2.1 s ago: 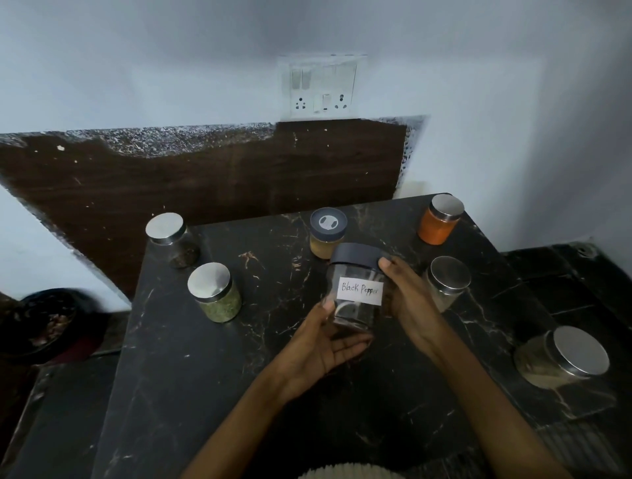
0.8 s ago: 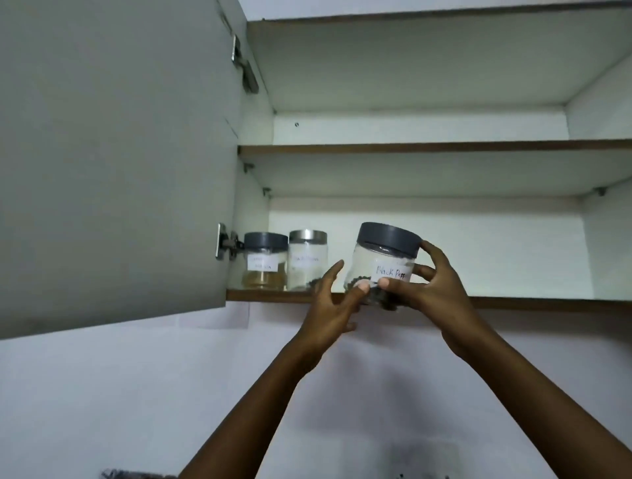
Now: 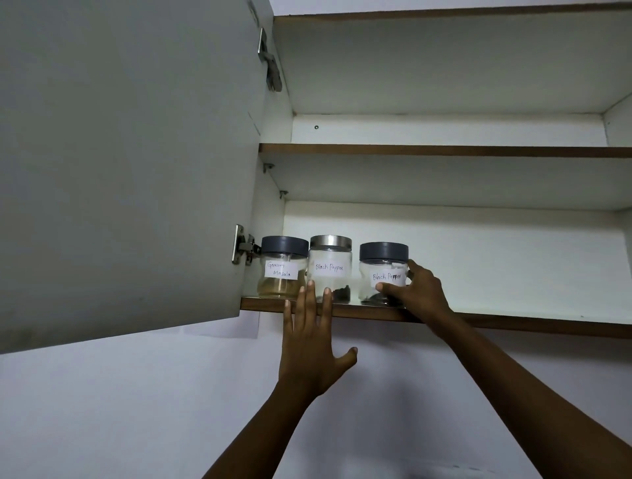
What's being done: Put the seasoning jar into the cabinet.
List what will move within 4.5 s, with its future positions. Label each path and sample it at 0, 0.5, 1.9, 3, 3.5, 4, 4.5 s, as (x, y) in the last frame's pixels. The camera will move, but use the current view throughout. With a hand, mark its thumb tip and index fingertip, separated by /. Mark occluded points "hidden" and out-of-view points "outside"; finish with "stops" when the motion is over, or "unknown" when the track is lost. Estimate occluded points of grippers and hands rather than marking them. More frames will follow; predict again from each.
left hand: (357, 348)/(324, 297) (354, 350)/(322, 300) outside unknown
right hand: (377, 287)/(394, 264) (368, 288)/(388, 269) outside unknown

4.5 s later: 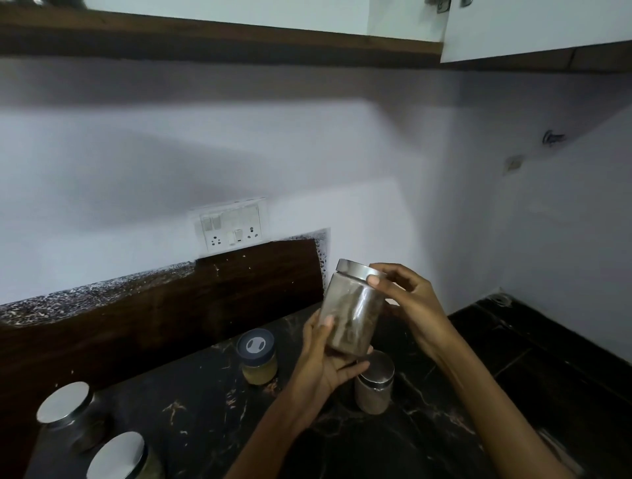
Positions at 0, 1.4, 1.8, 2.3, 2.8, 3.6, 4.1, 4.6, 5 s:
cinnamon jar with steel lid: (352, 308) (345, 297) (335, 278) (254, 134) outside outside outside outside hidden
left hand: (335, 316)/(338, 309) (338, 309)/(339, 294) (327, 292)/(330, 278) (247, 154)/(250, 142) outside (98, 102)/(38, 7) (99, 104)/outside (235, 198)/(240, 197) (327, 309)/(330, 306)
right hand: (370, 280)/(368, 269) (359, 257)/(349, 254) (351, 244)/(344, 240) (243, 145)/(264, 124) outside outside (119, 30)/outside (281, 194)/(278, 191) (348, 314)/(342, 311)

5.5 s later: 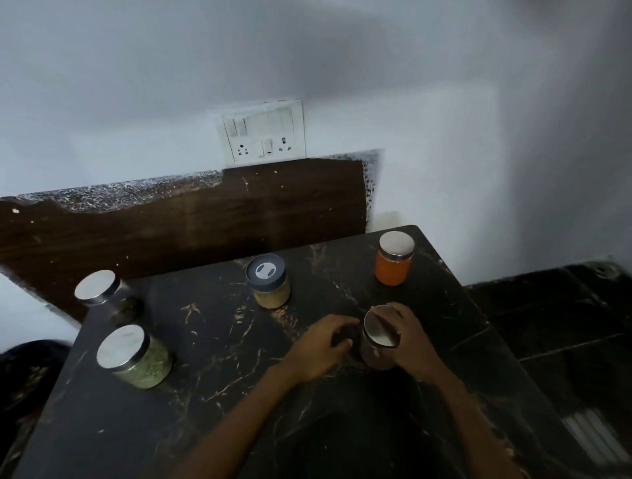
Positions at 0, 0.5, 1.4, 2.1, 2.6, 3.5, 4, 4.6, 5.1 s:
cinnamon jar with steel lid: (380, 338) (372, 317) (365, 296) (361, 295) (358, 300) (329, 217) outside outside outside
left hand: (350, 339)/(359, 316) (371, 347)/(337, 282) (347, 313)/(347, 292) (331, 299)/(365, 312) (345, 308)/(344, 298) (305, 225)/(321, 219) outside outside outside
right hand: (370, 354)/(371, 309) (374, 281)/(374, 268) (389, 273)/(378, 266) (392, 272)/(369, 270) (375, 271)/(391, 267) (354, 185)/(348, 180) outside outside outside

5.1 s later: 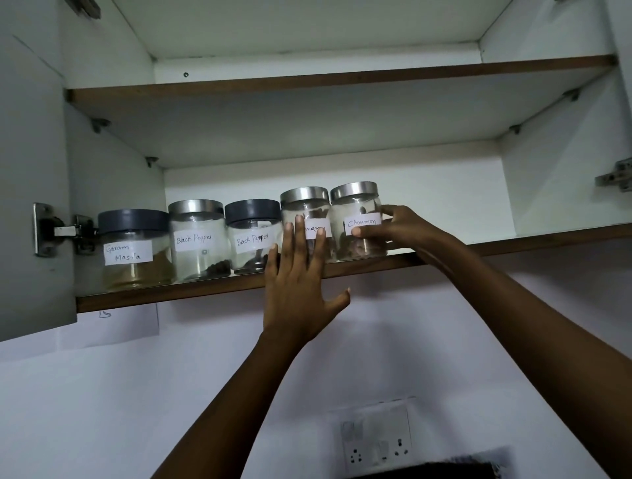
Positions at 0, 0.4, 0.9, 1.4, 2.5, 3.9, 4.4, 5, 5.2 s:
left hand: (347, 285)/(316, 231) (346, 285)/(312, 227) (482, 425)/(481, 393) outside outside outside outside outside outside
right hand: (353, 233)/(357, 217) (366, 253)/(403, 202) (496, 410)/(486, 366) outside outside outside outside outside outside

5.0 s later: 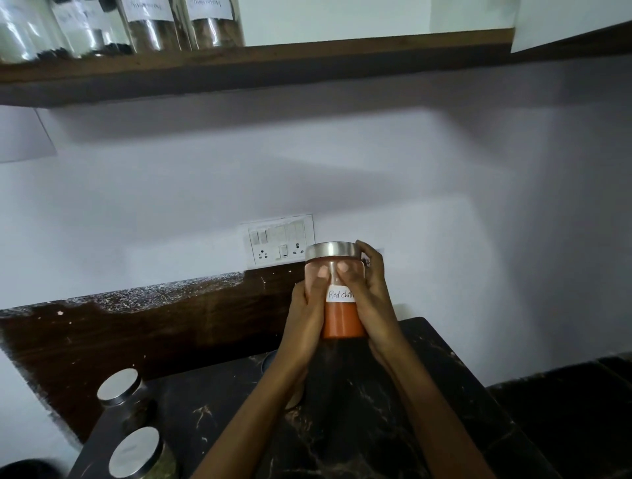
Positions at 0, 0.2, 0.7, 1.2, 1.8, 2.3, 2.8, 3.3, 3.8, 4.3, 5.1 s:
red chilli powder jar: (337, 290) (334, 279) (335, 252) outside outside (267, 1) (273, 20) stops
fennel jar with steel lid: (142, 458) (142, 458) (142, 458) (142, 458) (142, 458) (142, 458) (142, 458) (142, 458) (134, 466) (127, 467) (168, 380)
left hand: (327, 271)/(328, 269) (316, 260)/(327, 257) (310, 231)/(334, 229) outside (230, 36)/outside (230, 47)/outside (191, 102)/(187, 58) (131, 295)/(144, 291) (130, 457)/(136, 419) (103, 445)/(124, 431) (148, 375)/(187, 368)
right hand: (343, 266)/(354, 235) (354, 245)/(353, 221) (360, 216)/(366, 187) outside outside outside (263, 16)/outside (155, 304)/(148, 308) (132, 477)/(145, 425) (121, 455)/(144, 417) (171, 332)/(175, 348)

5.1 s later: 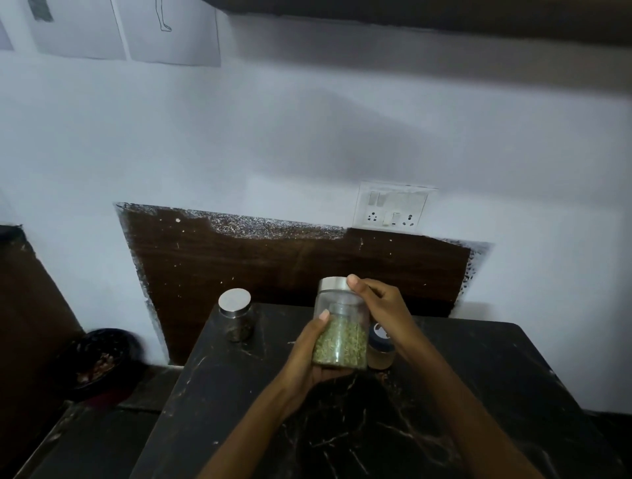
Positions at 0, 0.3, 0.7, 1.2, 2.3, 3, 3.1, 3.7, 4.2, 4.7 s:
fennel jar with steel lid: (342, 323) (358, 313) (373, 298) (370, 278) (371, 273) (374, 274) (377, 274) (470, 124) outside outside
left hand: (333, 315)/(345, 315) (339, 303)/(356, 306) (353, 293)/(353, 291) (352, 287)/(383, 291) (341, 280)/(378, 288) (346, 276)/(373, 286) (347, 276)/(373, 282) (403, 166)/(431, 170) outside (468, 12)/outside
right hand: (348, 279)/(340, 294) (373, 266)/(349, 274) (372, 251)/(361, 258) (388, 242)/(359, 239) (380, 239)/(367, 236) (369, 247)/(373, 235) (375, 248)/(373, 232) (394, 215)/(469, 116) (541, 44)/outside outside

